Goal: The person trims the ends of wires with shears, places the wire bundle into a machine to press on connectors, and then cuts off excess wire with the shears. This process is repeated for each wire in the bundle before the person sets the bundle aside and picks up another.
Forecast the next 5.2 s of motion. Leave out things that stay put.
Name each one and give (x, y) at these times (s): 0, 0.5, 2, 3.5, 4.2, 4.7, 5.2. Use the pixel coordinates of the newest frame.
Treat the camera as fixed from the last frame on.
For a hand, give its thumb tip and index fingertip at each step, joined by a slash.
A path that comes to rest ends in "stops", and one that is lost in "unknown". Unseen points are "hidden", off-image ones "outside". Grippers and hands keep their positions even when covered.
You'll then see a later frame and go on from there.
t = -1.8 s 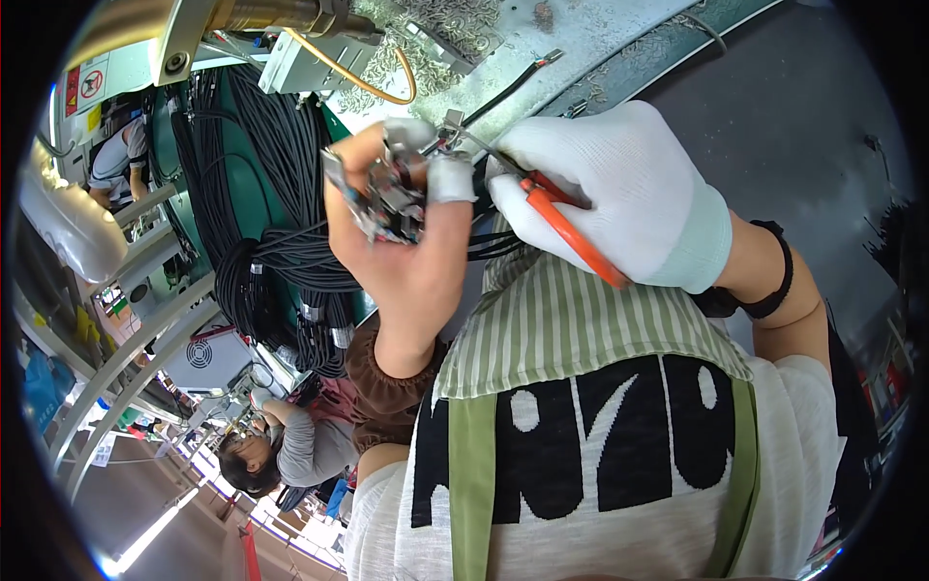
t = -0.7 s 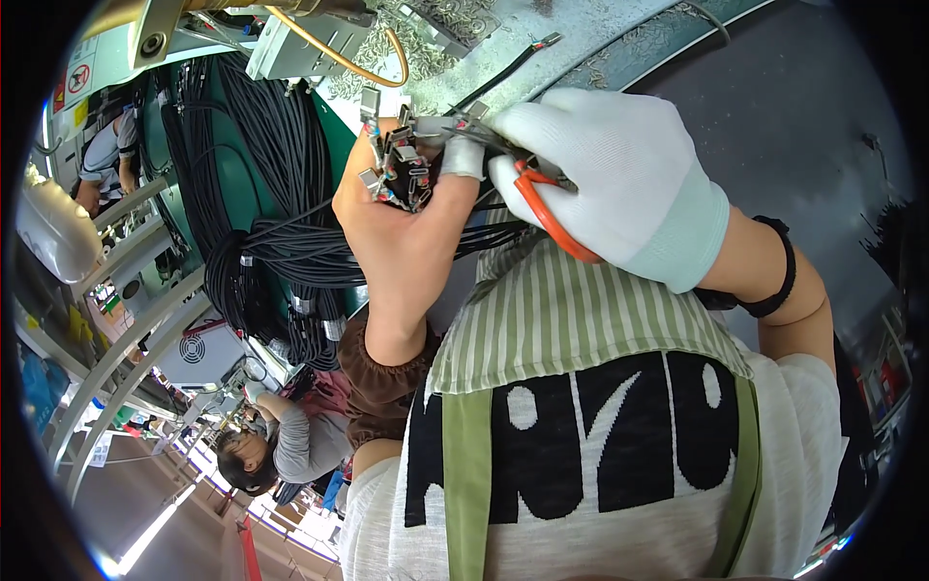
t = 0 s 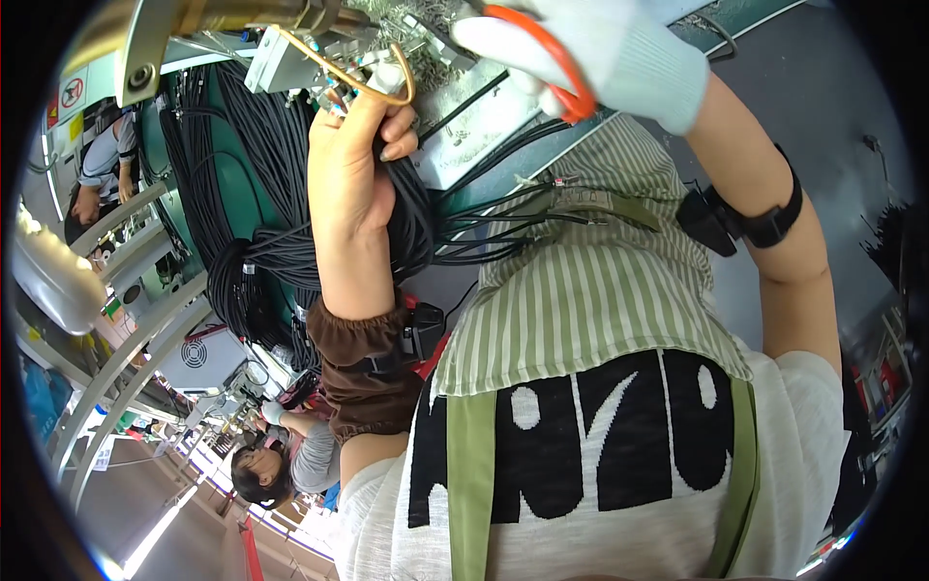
orange-handled shears: (534, 35) (482, 30) (546, 103) (526, 172) (476, 17) (489, 21) (492, 13)
bundle of black cables with metal connectors: (406, 196) (400, 218) (429, 172) (396, 164) (406, 196) stops
left hand: (386, 76)/(388, 94) (401, 80)/(394, 101) (462, 180)/(469, 162) (457, 144)/(431, 125) (391, 52)/(384, 87) (405, 58)/(395, 100) (402, 60)/(396, 100)
right hand: (464, 30)/(514, 29) (424, 52)/(477, 74) (509, 98)/(537, 86) (509, 153)/(523, 141) (439, 19)/(472, 5) (426, 42)/(482, 60) (424, 36)/(480, 56)

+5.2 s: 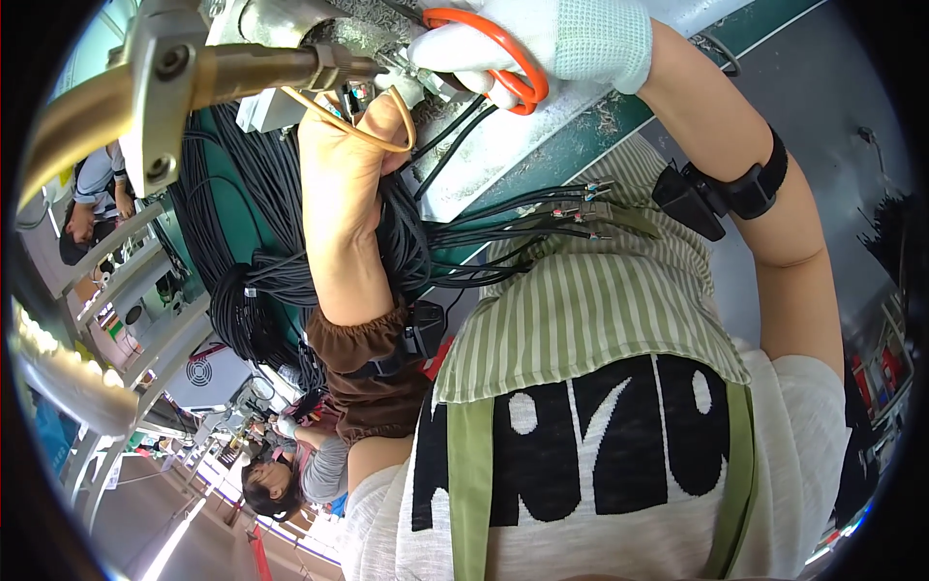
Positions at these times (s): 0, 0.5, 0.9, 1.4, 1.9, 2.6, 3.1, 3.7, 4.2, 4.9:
orange-handled shears: (479, 29) (599, 107) (527, 114) (555, 73) (582, 149) (541, 218) (517, 201) (482, 38) (484, 55) (473, 33)
bundle of black cables with metal connectors: (401, 218) (379, 212) (425, 237) (424, 243) (422, 197) (415, 236) (384, 191) (406, 214) (403, 233) (401, 221)
left hand: (393, 78)/(388, 116) (338, 149)/(369, 140) (416, 177)/(437, 150) (443, 163)/(463, 147) (465, 181)/(454, 137) (454, 192)/(417, 154) (444, 175)/(418, 149) (381, 72)/(379, 113) (397, 101)/(395, 130) (385, 94)/(391, 119)
right hand: (413, 55)/(468, 71) (555, 112)/(575, 106) (461, 143)/(486, 129) (462, 100)/(495, 84) (513, 148)/(501, 155) (508, 203)/(531, 191) (498, 170)/(514, 157) (433, 45)/(469, 20) (416, 77)/(462, 90) (412, 63)/(454, 78)

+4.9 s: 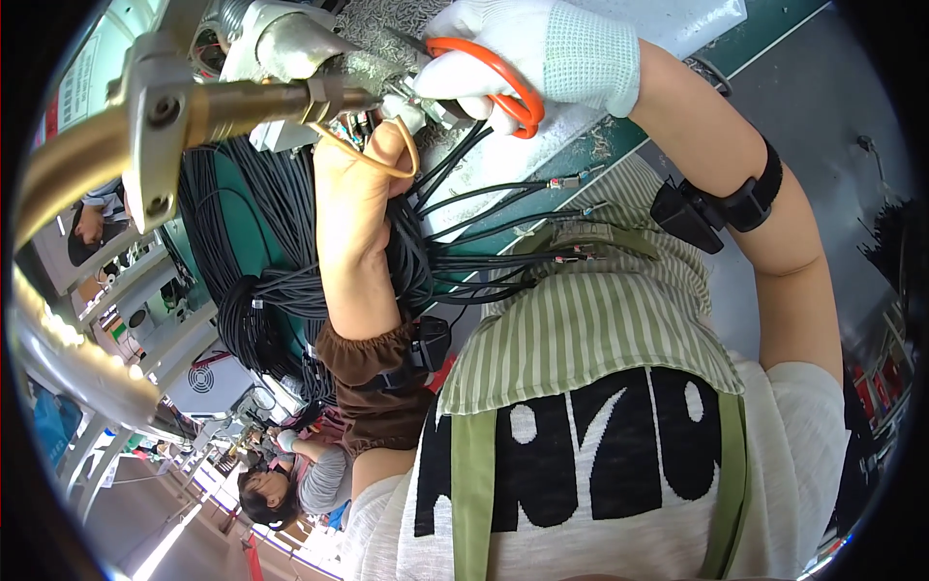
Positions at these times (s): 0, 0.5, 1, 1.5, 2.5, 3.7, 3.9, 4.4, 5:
orange-handled shears: (479, 55) (543, 123) (520, 171) (531, 207) (521, 230) (529, 240) (528, 240) (542, 258) (538, 248)
bundle of black cables with metal connectors: (406, 240) (415, 204) (415, 238) (381, 220) (408, 232) (440, 265) (426, 263) (416, 254) (421, 248)
left hand: (392, 114)/(398, 138) (437, 203)/(447, 191) (441, 221)/(417, 206) (445, 199)/(424, 181) (459, 207)/(436, 187) (474, 235)/(425, 198) (466, 234)/(415, 194) (466, 222)/(422, 196) (472, 225)/(447, 215)
right hand: (419, 85)/(460, 101) (483, 128)/(505, 139) (464, 179)/(494, 200) (502, 170)/(509, 140) (509, 199)/(518, 190) (508, 231)/(496, 205) (502, 235)/(494, 208) (511, 248)/(504, 225) (520, 234)/(511, 209)

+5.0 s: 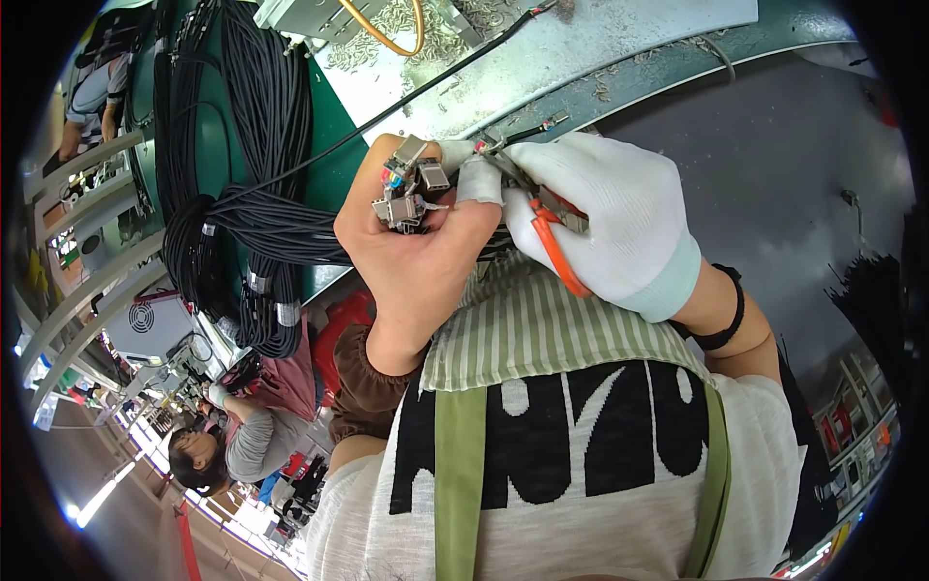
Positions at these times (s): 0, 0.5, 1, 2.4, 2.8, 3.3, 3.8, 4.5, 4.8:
orange-handled shears: (543, 218) (597, 93) (523, 23) (620, 84) (579, 128) (626, 154) (632, 130) (623, 128) (613, 128)
bundle of black cables with metal connectors: (412, 192) (394, 209) (384, 200) (408, 228) (425, 187) (495, 197) (481, 182) (490, 188) (450, 179)
left hand: (476, 178)/(452, 159) (377, 98)/(384, 117) (403, 51)/(399, 73) (376, 141)/(400, 142) (453, 200)/(452, 157) (465, 207)/(501, 133) (522, 196)/(522, 148) (508, 204)/(512, 150) (510, 179)/(481, 140)
right hand: (526, 200)/(523, 169) (541, 92)/(555, 93) (457, 39)/(495, 47) (575, 79)/(586, 75) (507, 140)/(528, 175) (566, 178)/(593, 208) (580, 145)/(594, 171) (562, 132)/(580, 173) (555, 128)/(563, 168)

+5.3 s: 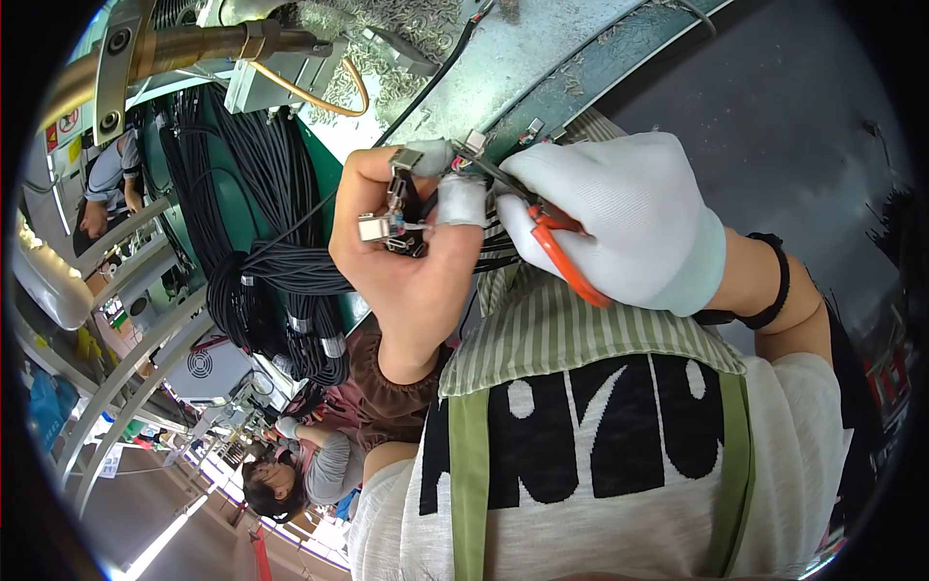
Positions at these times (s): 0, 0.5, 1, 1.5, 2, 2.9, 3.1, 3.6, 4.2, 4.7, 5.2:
orange-handled shears: (546, 229) (543, 220) (528, 198) (604, 49) (471, 18) (468, 19) (467, 15) (543, 32) (627, 219) (581, 194) (706, 196)
bundle of black cables with metal connectors: (406, 211) (406, 209) (411, 194) (409, 243) (406, 229) (410, 225) (409, 226) (421, 222) (383, 228) (387, 223) (489, 208)
left hand: (462, 184)/(427, 168) (462, 178)/(432, 174) (471, 165)/(441, 169) (363, 127)/(367, 148) (364, 81)/(376, 117) (386, 78)/(378, 100) (385, 77)/(383, 94) (371, 143)/(387, 136) (322, 181)/(350, 146) (426, 188)/(412, 148) (500, 206)/(494, 156)
right hand: (530, 204)/(530, 180) (520, 194)/(517, 167) (505, 182)/(514, 166) (524, 62)/(533, 51) (442, 52)/(450, 26) (413, 51)/(471, 55) (410, 46)/(473, 64) (476, 60)/(513, 36) (598, 205)/(609, 182) (538, 200)/(539, 166) (654, 218)/(669, 227)

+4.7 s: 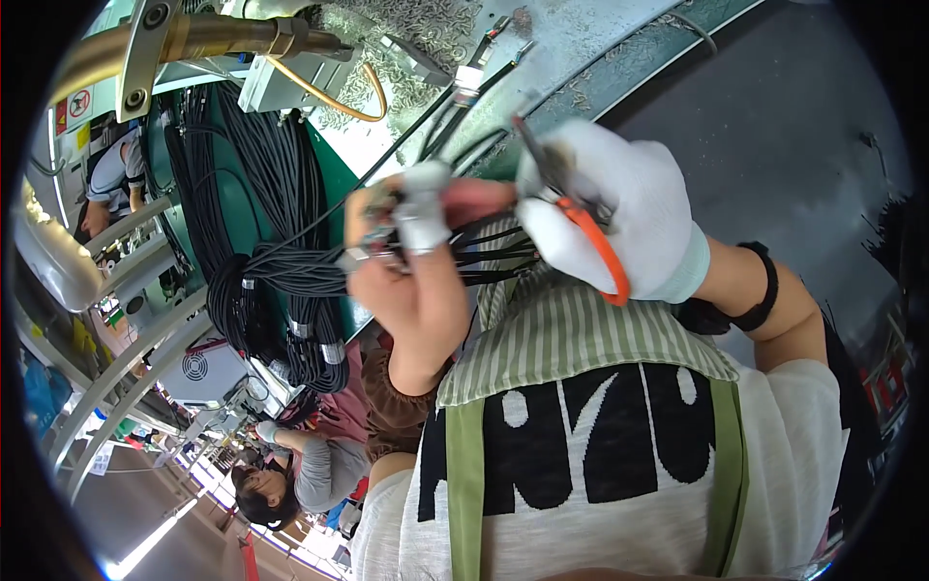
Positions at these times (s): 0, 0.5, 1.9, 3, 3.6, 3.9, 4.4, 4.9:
orange-handled shears: (575, 212) (697, 214) (543, 219) (555, 212) (484, 49) (498, 50) (473, 33) (474, 25)
bundle of black cables with metal connectors: (386, 235) (485, 224) (421, 207) (416, 182) (403, 238) (387, 236) (399, 237) (401, 232)
left hand: (425, 202)/(412, 164) (497, 222)/(491, 173) (477, 185)/(463, 160) (453, 175)/(454, 166) (373, 93)/(368, 116) (363, 82)/(367, 111) (388, 88)/(380, 104) (387, 87)/(381, 94)
right hand: (533, 217)/(535, 184) (645, 235)/(660, 244) (543, 193)/(544, 166) (523, 216)/(530, 209) (438, 66)/(439, 40) (413, 71)/(456, 82) (413, 75)/(471, 67) (411, 54)/(463, 75)

